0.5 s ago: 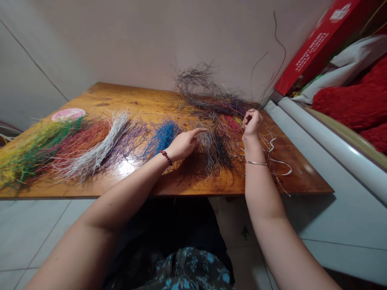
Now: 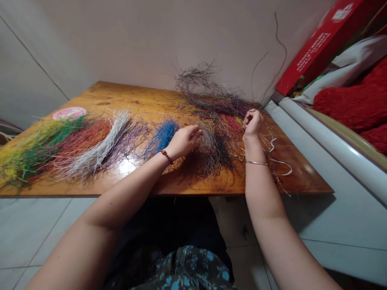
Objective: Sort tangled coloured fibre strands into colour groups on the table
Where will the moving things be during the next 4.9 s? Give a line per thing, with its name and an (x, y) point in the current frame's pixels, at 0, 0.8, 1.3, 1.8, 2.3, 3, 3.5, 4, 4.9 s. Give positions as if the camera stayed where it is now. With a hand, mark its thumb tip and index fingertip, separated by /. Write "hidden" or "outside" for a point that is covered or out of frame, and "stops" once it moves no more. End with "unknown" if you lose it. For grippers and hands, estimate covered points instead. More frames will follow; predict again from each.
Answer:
small bunch of dark fibre strands: (261, 103) (260, 103) (260, 104) (261, 103) (260, 103) (258, 103) (246, 99) (247, 97) (257, 98)
thin brown fibre strand: (202, 133) (183, 121) (180, 120) (177, 118) (180, 115) (192, 138) hidden hidden hidden
thin purple fibre strand: hidden hidden hidden hidden hidden hidden hidden (227, 112) (186, 75)
left hand: (201, 133)/(201, 137) (177, 110)/(184, 121) (179, 109)/(178, 121) (168, 97)/(178, 112) (169, 98)/(180, 108) (192, 132)/(188, 140) (187, 118)/(187, 117) (224, 115)/(223, 115) (187, 70)/(182, 80)

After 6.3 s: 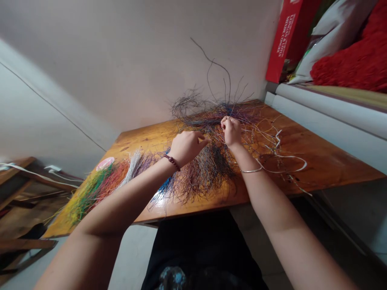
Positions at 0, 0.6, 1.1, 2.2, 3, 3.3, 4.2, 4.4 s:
thin dark fibre strand: (210, 142) (178, 158) (153, 159) (215, 160) (220, 163) hidden hidden hidden
left hand: (210, 140)/(203, 143) (180, 159)/(177, 163) (154, 158)/(151, 163) (215, 162)/(213, 162) (218, 165)/(216, 166) (222, 163)/(221, 165) (214, 113)/(214, 117) (215, 114)/(214, 116)
right hand: (225, 118)/(223, 128) (226, 116)/(225, 127) (228, 116)/(226, 127) (228, 115)/(226, 126) (228, 112)/(228, 124) (231, 112)/(228, 125) (221, 124)/(221, 130) (216, 127)/(217, 133)

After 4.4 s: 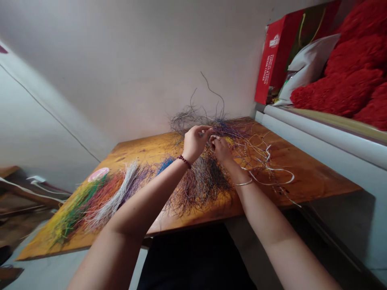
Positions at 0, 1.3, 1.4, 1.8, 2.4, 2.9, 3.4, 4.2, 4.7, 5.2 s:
small bunch of dark fibre strands: (218, 126) (217, 127) (216, 128) (214, 129) (216, 128) (218, 128) (225, 125) (211, 130) (204, 138) (202, 137)
thin dark purple fibre strand: (210, 128) (170, 103) (223, 141) (215, 138) (204, 116) (168, 155) hidden hidden hidden hidden
left hand: (211, 129)/(210, 131) (179, 108)/(185, 111) (222, 139)/(221, 141) (218, 141)/(222, 139) (200, 118)/(202, 116) (173, 156)/(171, 155) (185, 162)/(181, 163) (197, 143)/(196, 141) (202, 136)/(202, 143) (205, 143)/(210, 143)

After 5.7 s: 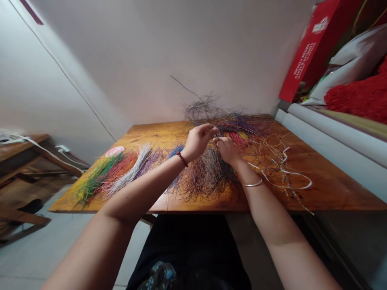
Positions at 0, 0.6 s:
small bunch of dark fibre strands: (216, 131) (191, 124)
left hand: (218, 129)/(217, 135) (187, 118)/(192, 125)
right hand: (216, 141)/(219, 149) (215, 132)/(222, 143)

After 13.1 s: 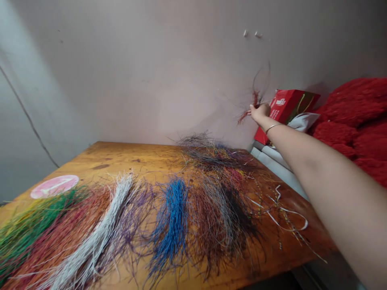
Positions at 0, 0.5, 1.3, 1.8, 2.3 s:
bunch of orange and dark fibre strands: hidden hidden (308, 75) (298, 100) (266, 139)

